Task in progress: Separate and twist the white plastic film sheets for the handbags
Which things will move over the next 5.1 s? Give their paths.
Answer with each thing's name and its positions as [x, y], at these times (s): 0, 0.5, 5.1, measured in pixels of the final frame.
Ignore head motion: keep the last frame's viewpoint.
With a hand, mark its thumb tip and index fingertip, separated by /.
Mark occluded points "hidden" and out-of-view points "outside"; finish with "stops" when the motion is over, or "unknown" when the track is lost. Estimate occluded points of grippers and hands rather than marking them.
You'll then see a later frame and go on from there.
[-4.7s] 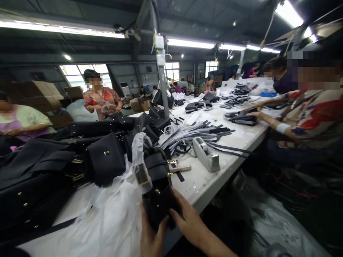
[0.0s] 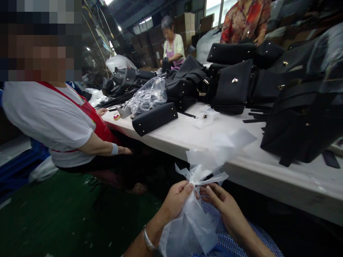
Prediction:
bundle of white plastic film strips: [196, 196] [211, 196] [210, 199]
left hand: [195, 185]/[197, 197] [210, 197]/[213, 187] [207, 211]/[206, 204]
right hand: [206, 189]/[200, 188] [209, 196]/[204, 192] [208, 221]/[205, 214]

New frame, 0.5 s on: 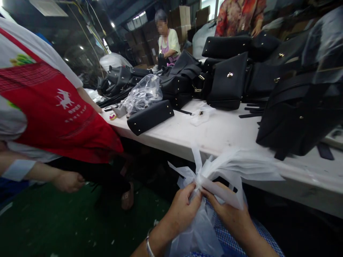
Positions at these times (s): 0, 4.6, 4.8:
bundle of white plastic film strips: [206, 193] [206, 195] [204, 200]
left hand: [205, 194]/[208, 183] [203, 207]/[202, 200] [201, 204]/[204, 203]
right hand: [204, 192]/[199, 188] [204, 216]/[202, 210] [200, 210]/[199, 217]

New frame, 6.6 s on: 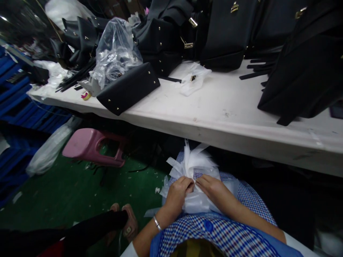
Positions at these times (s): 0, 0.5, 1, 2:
right hand: [199, 185]/[196, 187] [198, 183]/[196, 183] [198, 182]/[195, 182] [198, 178]/[198, 177]

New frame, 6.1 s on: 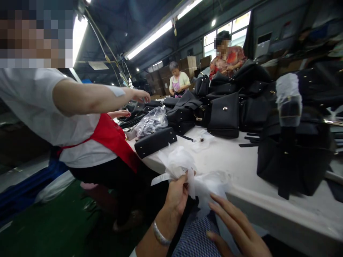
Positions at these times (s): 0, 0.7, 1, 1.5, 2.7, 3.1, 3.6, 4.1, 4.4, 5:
bundle of white plastic film strips: [193, 178] [191, 187] [200, 186] [217, 204] [226, 193] [257, 200] [306, 218] [300, 231] [279, 214] [246, 214]
left hand: [190, 174]/[188, 170] [188, 175]/[189, 173] [202, 186]/[204, 178] [209, 193]/[208, 192] [199, 172]/[200, 173] [171, 134]/[170, 136] [323, 210]/[319, 254] [311, 195]/[302, 201] [278, 187]/[284, 196] [251, 184]/[249, 180]
right hand: [214, 232]/[212, 209] [212, 203]/[211, 188] [202, 201]/[198, 193] [217, 198]/[209, 200] [259, 192]/[241, 187] [311, 190]/[289, 191] [301, 206]/[294, 231] [291, 230]/[272, 233] [276, 222]/[266, 224] [251, 243]/[244, 243]

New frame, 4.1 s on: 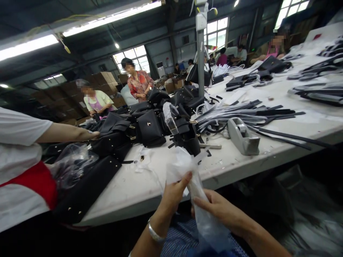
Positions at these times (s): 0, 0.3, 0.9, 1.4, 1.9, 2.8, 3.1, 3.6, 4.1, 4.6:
bundle of white plastic film strips: [196, 193] [189, 189] [180, 202] [113, 161] [152, 175] [143, 174] [138, 179] [142, 184] [145, 182] [149, 182]
left hand: [191, 171]/[193, 173] [182, 175]/[189, 175] [174, 180]/[174, 176] [114, 149]/[118, 149] [152, 182]/[155, 182] [139, 178]/[138, 179] [143, 172]/[140, 177] [150, 177]/[147, 185] [155, 181]/[152, 183] [156, 188]/[153, 190]
right hand: [192, 197]/[191, 203] [189, 195]/[188, 200] [188, 219]/[187, 222] [179, 197]/[174, 192] [152, 173]/[151, 171] [163, 161]/[161, 165] [156, 179]/[159, 174] [158, 176]/[159, 179] [156, 173]/[156, 167] [166, 164]/[168, 164]

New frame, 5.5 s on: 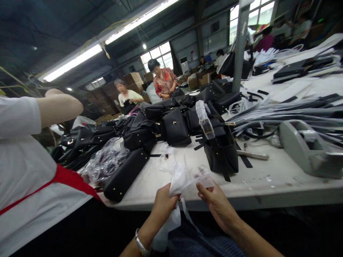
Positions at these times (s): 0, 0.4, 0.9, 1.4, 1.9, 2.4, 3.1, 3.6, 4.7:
bundle of white plastic film strips: [181, 184] [181, 187] [180, 191] [183, 193] [183, 195] [187, 200] [190, 197] [186, 207] [189, 195]
left hand: [178, 194]/[179, 195] [179, 200]/[183, 191] [185, 195]/[181, 201] [188, 200]/[185, 205] [190, 207]/[186, 202] [186, 216]/[188, 212] [192, 219]/[190, 212] [175, 192]/[181, 199] [186, 204]/[185, 194]
right hand: [197, 181]/[196, 180] [200, 177]/[197, 174] [199, 186]/[199, 169] [191, 194]/[190, 189] [200, 183]/[200, 186] unknown

